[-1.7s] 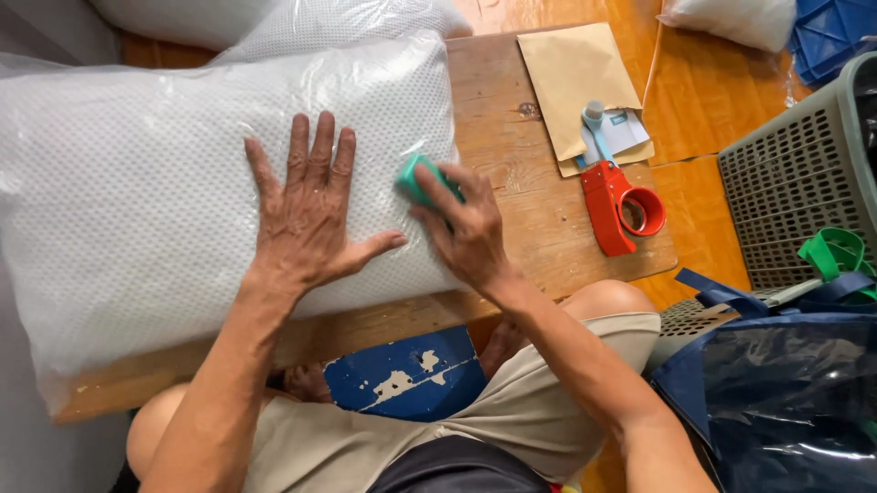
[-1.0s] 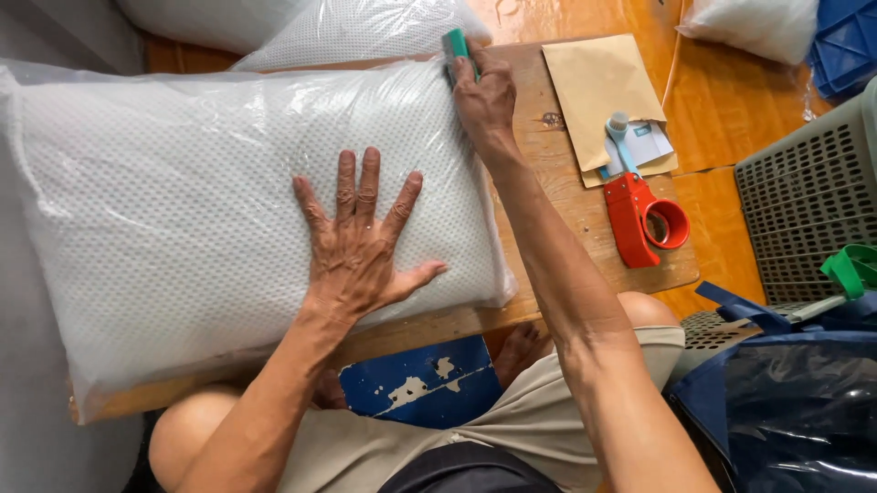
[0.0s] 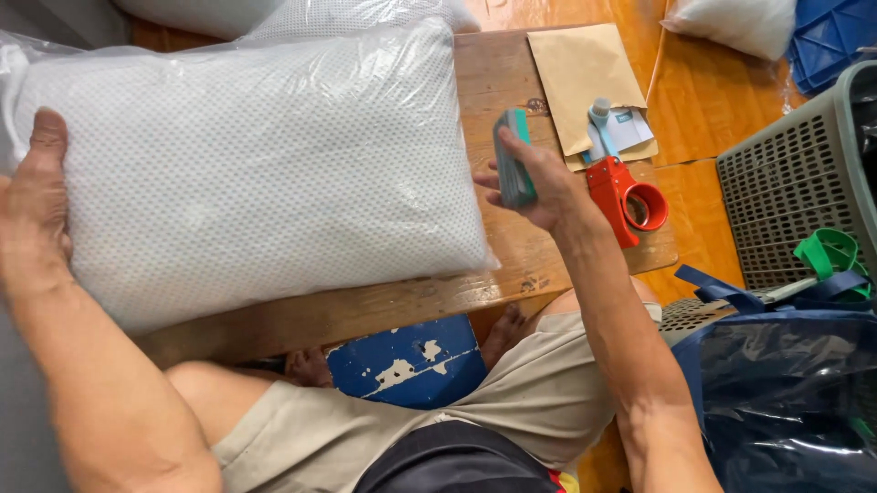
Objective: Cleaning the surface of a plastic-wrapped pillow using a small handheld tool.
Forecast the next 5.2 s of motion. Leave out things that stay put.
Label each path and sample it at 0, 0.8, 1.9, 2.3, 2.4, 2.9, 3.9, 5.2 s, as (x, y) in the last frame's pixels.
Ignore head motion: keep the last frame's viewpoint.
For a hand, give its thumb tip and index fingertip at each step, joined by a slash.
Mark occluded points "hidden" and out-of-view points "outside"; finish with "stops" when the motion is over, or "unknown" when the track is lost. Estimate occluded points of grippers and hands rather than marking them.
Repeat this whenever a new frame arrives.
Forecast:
white plastic-wrapped pillow: (260, 171) (280, 113) (333, 258) (321, 201) (328, 199) (323, 205) (330, 190) (327, 192)
small teal brush: (514, 157) (692, 81) (562, 240) (531, 97) (498, 90) (455, 142) (261, 343) (327, 345)
left hand: (45, 105)/(58, 154) outside (162, 236)/(162, 214) (167, 198)/(77, 174) (216, 226)/(119, 148) (279, 295)/(179, 164) (259, 227)/(181, 159) (253, 221)/(177, 152)
right hand: (500, 132)/(495, 149) (694, 79)/(719, 58) (564, 237)/(574, 212) (525, 98)/(545, 77) (488, 101)/(513, 75) (452, 162)/(473, 120) (295, 344)/(284, 312) (346, 349)/(350, 321)

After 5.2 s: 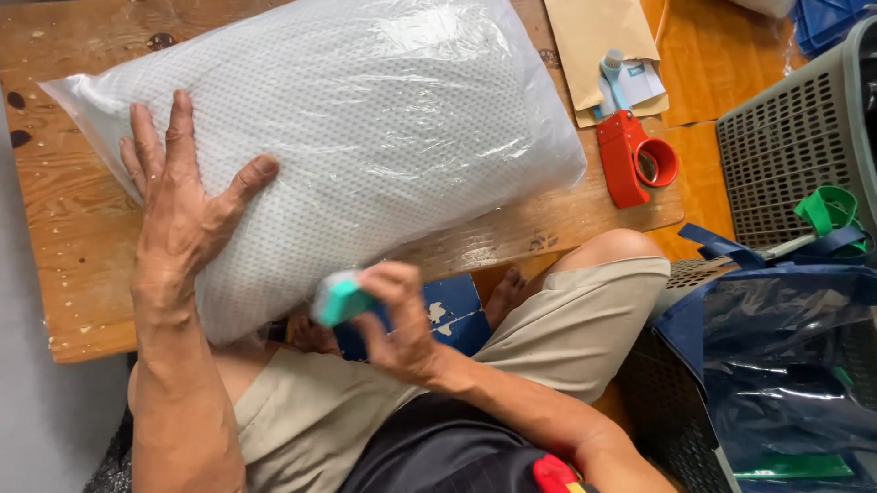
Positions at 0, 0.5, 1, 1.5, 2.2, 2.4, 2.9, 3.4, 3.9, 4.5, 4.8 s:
white plastic-wrapped pillow: (336, 144) (330, 147) (308, 156) (297, 167) (319, 178) (335, 166) (322, 177) (316, 183) (348, 160) (319, 162) (312, 170)
small teal brush: (348, 299) (361, 283) (524, 35) outside outside (227, 186) (328, 12) (183, 77) outside (86, 256) outside
left hand: (269, 164)/(178, 88) (261, 163)/(172, 89) (301, 228)/(183, 146) (322, 269)/(196, 199) (356, 298)/(231, 242) (351, 294)/(228, 241) (360, 304)/(237, 257) (361, 306)/(237, 260) (361, 282)/(268, 246) (345, 278)/(143, 287) (171, 274)/(160, 242)
right hand: (367, 304)/(372, 274) (366, 300)/(383, 265) (513, 46)/(535, 24) (484, 13)/outside outside (243, 188)/(239, 152) (336, 8)/(351, 23) outside (18, 187)/outside (131, 276)/(133, 239) (342, 29)/outside

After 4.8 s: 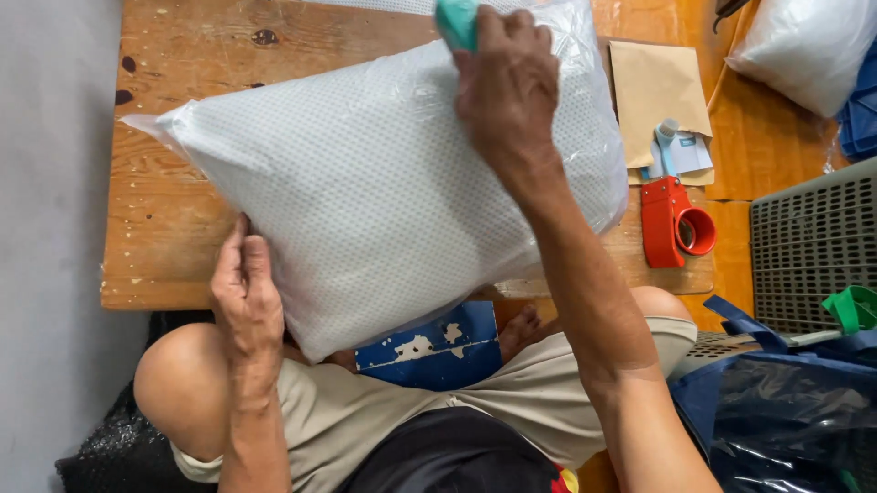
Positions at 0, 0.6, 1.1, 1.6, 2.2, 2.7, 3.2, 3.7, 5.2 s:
white plastic-wrapped pillow: (397, 178) (405, 164) (427, 147) (432, 143) (439, 153) (450, 143) (451, 154) (446, 152) (448, 144)
small teal brush: (460, 25) (471, 32) (371, 122) (328, 265) (378, 275) (365, 317) (377, 319) (449, 254) (214, 67)
left hand: (255, 247)/(241, 217) (209, 228)/(250, 174) (234, 172)/(252, 143) (286, 212)/(288, 199) (312, 202)/(333, 198) (341, 196)/(355, 195) (335, 195)/(344, 195) (301, 242)/(245, 221) (219, 55)/(194, 39)
right hand: (448, 61)/(465, 27) (472, 65)/(484, 37) (398, 153)/(394, 111) (353, 284)/(346, 250) (394, 295)/(407, 255) (375, 331)/(388, 294) (393, 323)/(393, 299) (439, 273)/(473, 233) (503, 151)/(513, 103)

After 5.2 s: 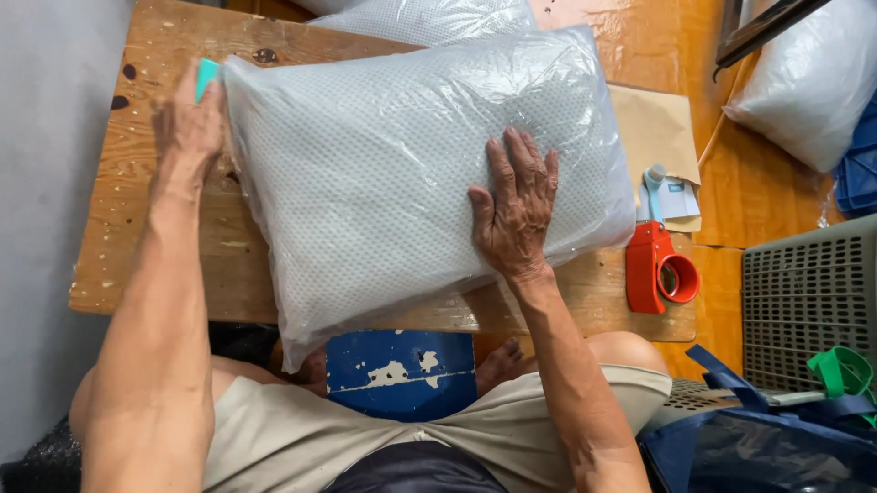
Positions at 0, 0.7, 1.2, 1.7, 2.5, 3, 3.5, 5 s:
white plastic-wrapped pillow: (425, 178) (432, 178) (431, 185) (449, 164) (443, 155) (431, 162) (430, 167) (420, 162)
small teal brush: (206, 82) (239, 103) (296, 360) (271, 176) (247, 167) (251, 249) (260, 260) (283, 100)
left hand: (210, 73)/(190, 54) (237, 124)/(225, 91) (296, 378)/(277, 333) (281, 183)/(248, 154) (241, 158)/(233, 142) (257, 248)/(228, 227) (278, 258)/(226, 249) (284, 112)/(240, 69)
right hand: (478, 190)/(492, 145) (474, 182)/(490, 140) (475, 185)/(490, 146) (461, 180)/(489, 139) (464, 178)/(489, 140) (455, 184)/(481, 145) (450, 192)/(476, 150) (456, 187)/(477, 146)

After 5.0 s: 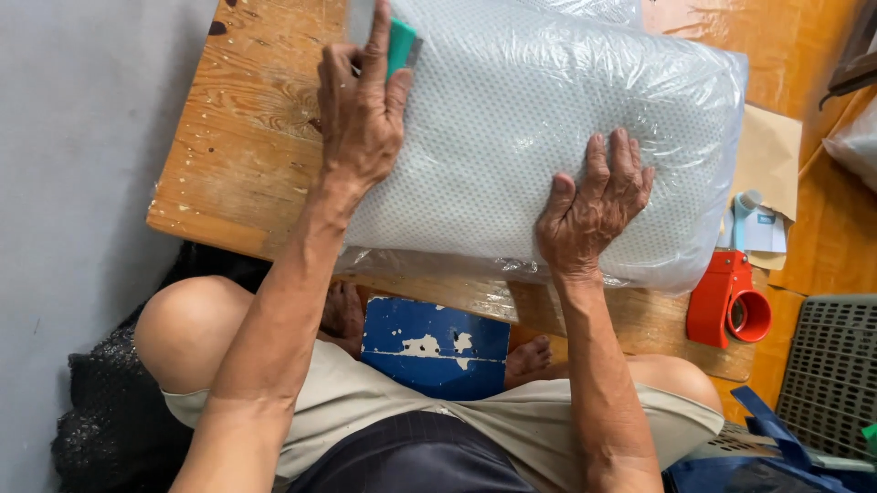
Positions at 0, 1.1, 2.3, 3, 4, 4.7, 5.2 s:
white plastic-wrapped pillow: (534, 144) (536, 127) (545, 155) (562, 148) (562, 148) (562, 148) (523, 142)
small teal brush: (399, 52) outside (410, 295) (508, 183) (519, 181) (580, 227) (727, 220)
left hand: (395, 64)/(366, 11) outside (423, 309)/(391, 277) (495, 190)/(535, 164) (502, 179)/(543, 157) (538, 268)/(565, 131) (433, 88)/(372, 84)
right hand: (565, 177)/(594, 138) (566, 168)/(595, 133) (568, 178)/(608, 137) (584, 184)/(635, 143) (497, 394)/(503, 381) (583, 249)/(594, 230) (724, 233)/(732, 228)

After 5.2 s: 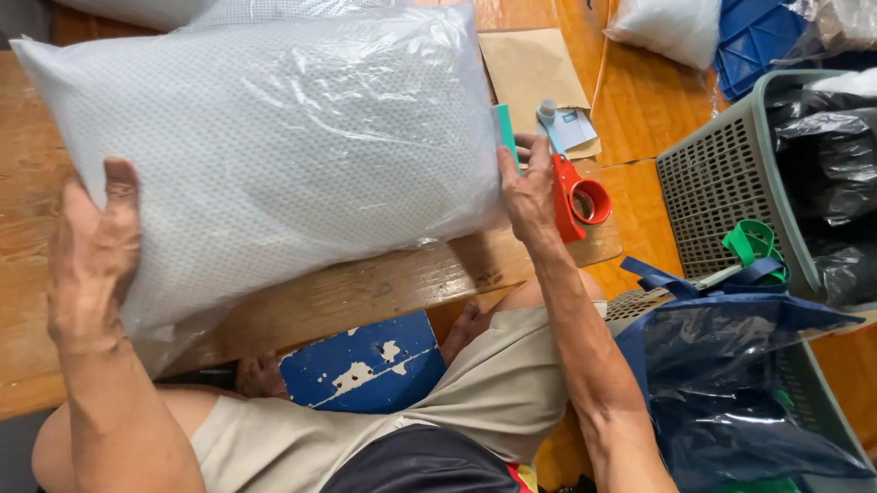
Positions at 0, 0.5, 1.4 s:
small teal brush: (504, 137) (570, 70) (534, 53)
left hand: (117, 155)/(96, 172) (107, 158)/(48, 139) (105, 138)/(64, 173)
right hand: (505, 149)/(514, 141) (563, 79)/(585, 73) (507, 64)/(535, 54)

